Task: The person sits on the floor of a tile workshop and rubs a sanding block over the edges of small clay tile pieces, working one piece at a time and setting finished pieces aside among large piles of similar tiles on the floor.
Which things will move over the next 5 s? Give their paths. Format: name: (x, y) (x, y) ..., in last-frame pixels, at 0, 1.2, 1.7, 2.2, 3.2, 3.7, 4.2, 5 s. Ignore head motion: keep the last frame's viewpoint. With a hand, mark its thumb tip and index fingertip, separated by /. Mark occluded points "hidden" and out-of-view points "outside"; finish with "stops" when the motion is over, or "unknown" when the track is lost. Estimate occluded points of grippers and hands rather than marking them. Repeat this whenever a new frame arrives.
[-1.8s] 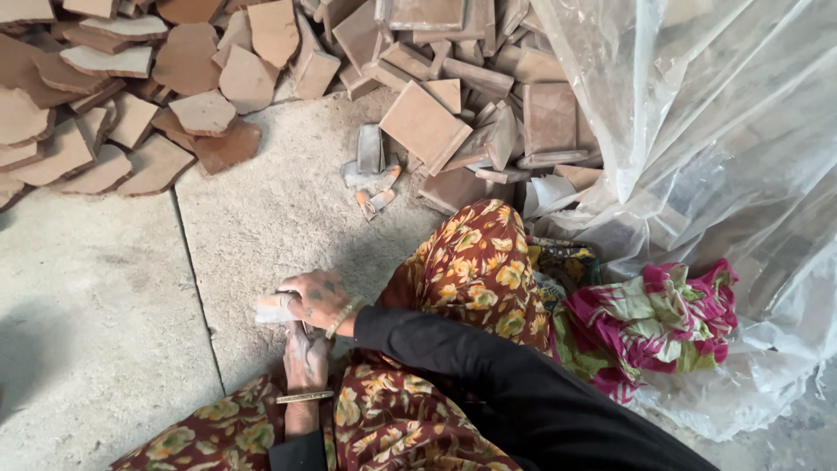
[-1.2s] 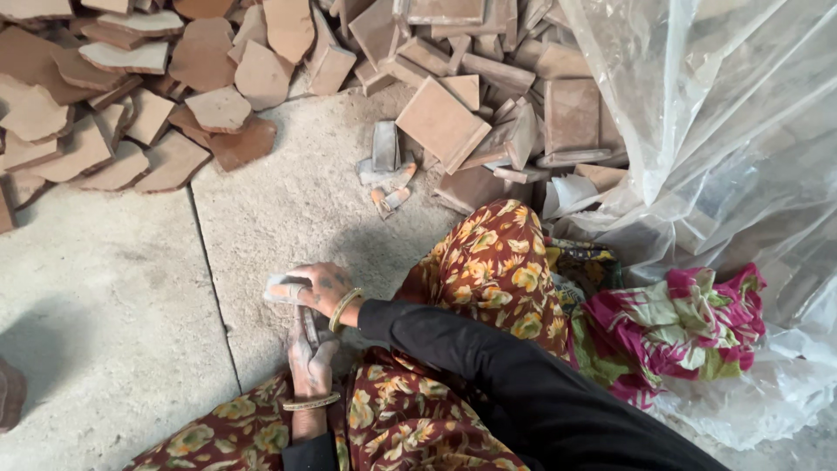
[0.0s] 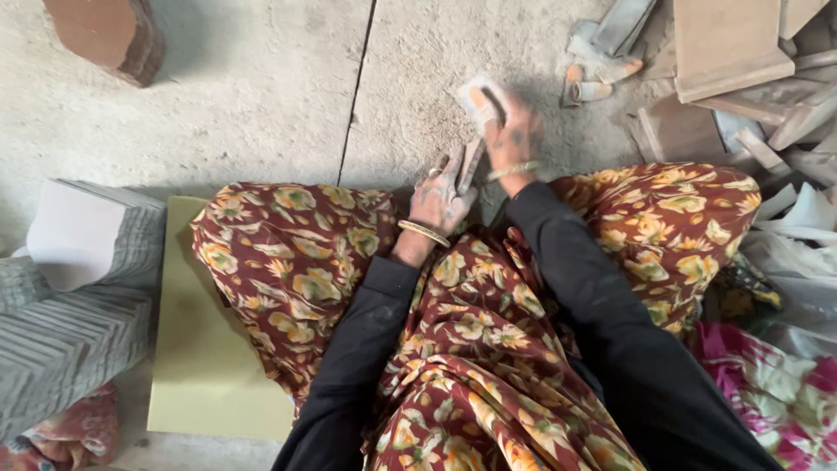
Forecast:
grey sanding block: (481, 101) (518, 98) (495, 103) (486, 110) (480, 108) (478, 116) (497, 111) (475, 121)
small brown clay tile piece: (471, 161) (509, 152) (488, 154) (480, 154) (472, 159) (477, 163) (473, 152) (454, 149)
left hand: (468, 192)/(455, 150) (509, 180)/(504, 148) (488, 183)/(483, 146) (482, 176)/(477, 156) (474, 182)/(465, 166) (480, 185)/(478, 161) (469, 183)/(467, 151) (481, 197)/(438, 106)
right hand: (494, 120)/(493, 92) (522, 106)/(525, 85) (518, 117)/(508, 87) (501, 108)/(495, 91) (491, 128)/(486, 97) (498, 128)/(492, 96) (510, 114)/(509, 86) (469, 127)/(470, 126)

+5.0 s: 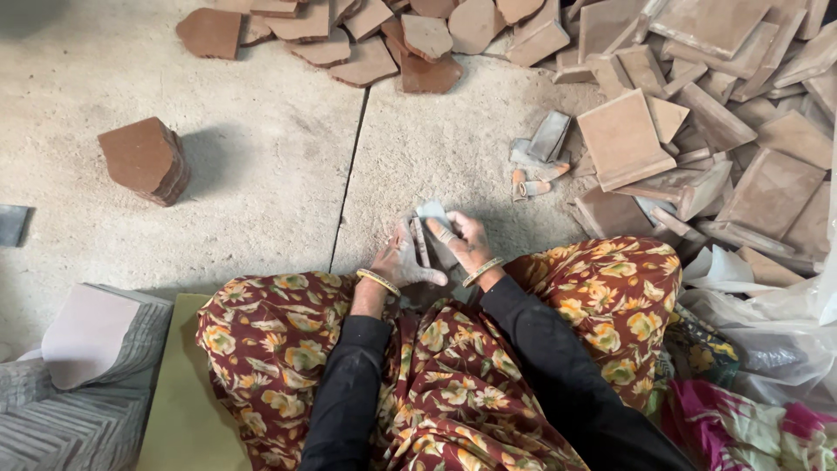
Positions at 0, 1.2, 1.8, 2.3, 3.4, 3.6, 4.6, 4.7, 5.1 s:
grey sanding block: (435, 220) (408, 229) (401, 225) (384, 226) (398, 224) (394, 242) (411, 217) (403, 230) (393, 236)
small brown clay tile piece: (420, 243) (394, 243) (391, 242) (383, 245) (396, 241) (394, 259) (408, 245) (404, 252) (399, 256)
left hand: (446, 283)/(405, 210) (404, 250)/(402, 236) (403, 249)/(395, 238) (399, 249)/(394, 238) (407, 248)/(402, 239) (406, 253)/(403, 238) (405, 264)/(407, 233) (408, 265)/(406, 241) (415, 263)/(411, 250)
right hand: (431, 225)/(433, 224) (427, 245)/(409, 219) (401, 240)/(403, 220) (381, 250)/(372, 223) (407, 247)/(388, 225) (407, 253)/(388, 235) (406, 220)/(412, 205) (398, 231)/(408, 214) (394, 242)/(399, 221)

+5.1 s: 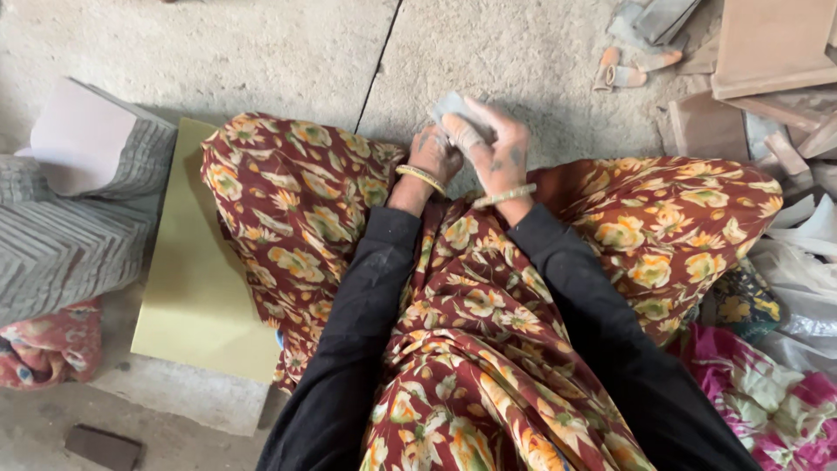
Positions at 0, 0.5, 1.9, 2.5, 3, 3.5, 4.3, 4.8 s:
grey sanding block: (455, 115) (477, 109) (453, 122) (455, 122) (472, 108) (468, 113) (473, 103) (489, 97)
small brown clay tile piece: (447, 140) (462, 136) (457, 155) (461, 150) (463, 142) (456, 138) (466, 139) (468, 134)
right hand: (455, 122)/(465, 97) (472, 113)/(479, 90) (462, 120)/(471, 102) (460, 117)/(467, 102) (472, 117)/(484, 103) (475, 115)/(480, 100) (479, 101)/(485, 86) (499, 111)/(502, 89)

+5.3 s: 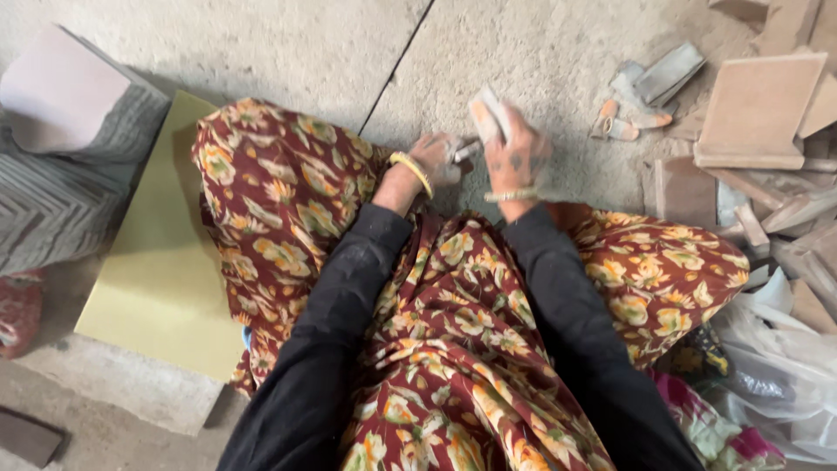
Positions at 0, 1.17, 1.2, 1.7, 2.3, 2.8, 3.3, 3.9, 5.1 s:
grey sanding block: (489, 115) (488, 116) (487, 117) (537, 102) (503, 115) (508, 109) (503, 119) (511, 116) (510, 113)
left hand: (456, 170)/(478, 142) (452, 167)/(471, 137) (451, 167)/(471, 138) (464, 171)/(463, 157) (477, 162)/(480, 137) (466, 164)/(466, 148) (467, 165)/(474, 142) (464, 164)/(482, 136) (473, 176)/(476, 142)
right hand: (494, 115)/(500, 98) (492, 120)/(499, 105) (492, 121)/(499, 105) (522, 98)/(525, 87) (507, 111)/(519, 95) (503, 102)/(515, 92) (498, 117)/(510, 106) (507, 115)/(514, 102) (514, 119)/(513, 106)

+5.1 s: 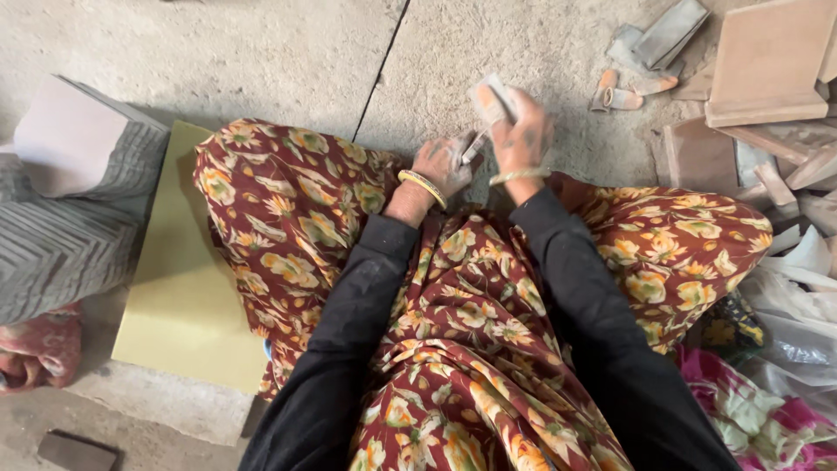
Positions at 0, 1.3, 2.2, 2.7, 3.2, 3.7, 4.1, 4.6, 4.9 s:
grey sanding block: (493, 101) (485, 103) (468, 118) (474, 118) (458, 125) (452, 127) (458, 130) (452, 129) (462, 132)
small brown clay tile piece: (473, 148) (473, 156) (454, 158) (464, 155) (445, 159) (446, 160) (454, 163) (451, 161) (460, 161)
left hand: (467, 169)/(467, 135) (467, 178)/(463, 152) (468, 184)/(459, 141) (483, 175)/(474, 129) (465, 175)/(472, 150) (476, 170)/(470, 142) (481, 172)/(475, 143) (476, 170)/(471, 133) (487, 176)/(471, 131)
right hand: (497, 107)/(495, 93) (487, 125)/(492, 94) (481, 134)/(484, 109) (483, 115)/(484, 101) (466, 135)/(468, 106) (465, 128)/(467, 113) (470, 139)/(478, 118) (469, 135)/(468, 118) (482, 137)/(486, 120)

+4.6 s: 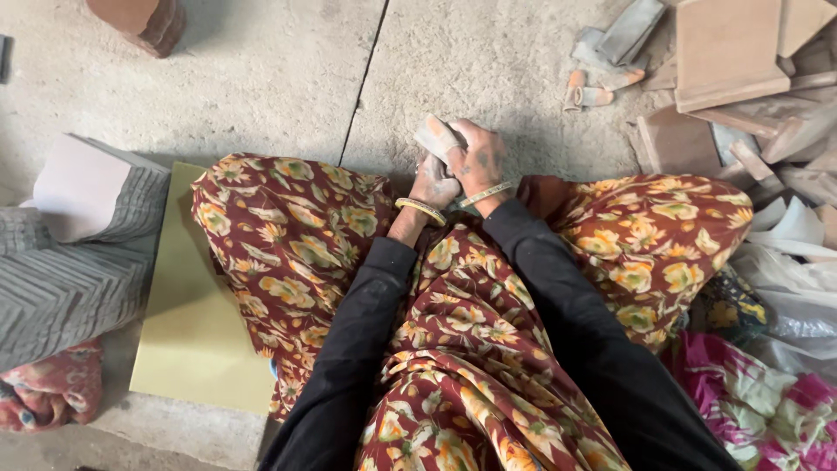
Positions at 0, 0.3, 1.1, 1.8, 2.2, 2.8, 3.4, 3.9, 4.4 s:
grey sanding block: (438, 137) (448, 139) (450, 140) (451, 124) (454, 135) (461, 130) (464, 119) (496, 118) (481, 122)
small brown clay tile piece: (443, 169) (451, 167) (452, 168) (456, 160) (453, 166) (456, 168) (455, 159) stops
left hand: (467, 175)/(459, 140) (479, 179)/(458, 138) (469, 181)/(464, 139) (460, 180)/(456, 150) (460, 177)/(459, 151) (460, 181)/(458, 154) (463, 172)/(461, 154) (462, 173)/(458, 158) (460, 170)/(462, 148)
right hand: (455, 141)/(452, 125) (467, 142)/(469, 126) (461, 145)/(463, 125) (469, 122)/(471, 122) (466, 142)/(469, 125) (473, 124)/(471, 113) (482, 116)/(480, 109) (499, 126)/(512, 104) (480, 121)/(491, 110)

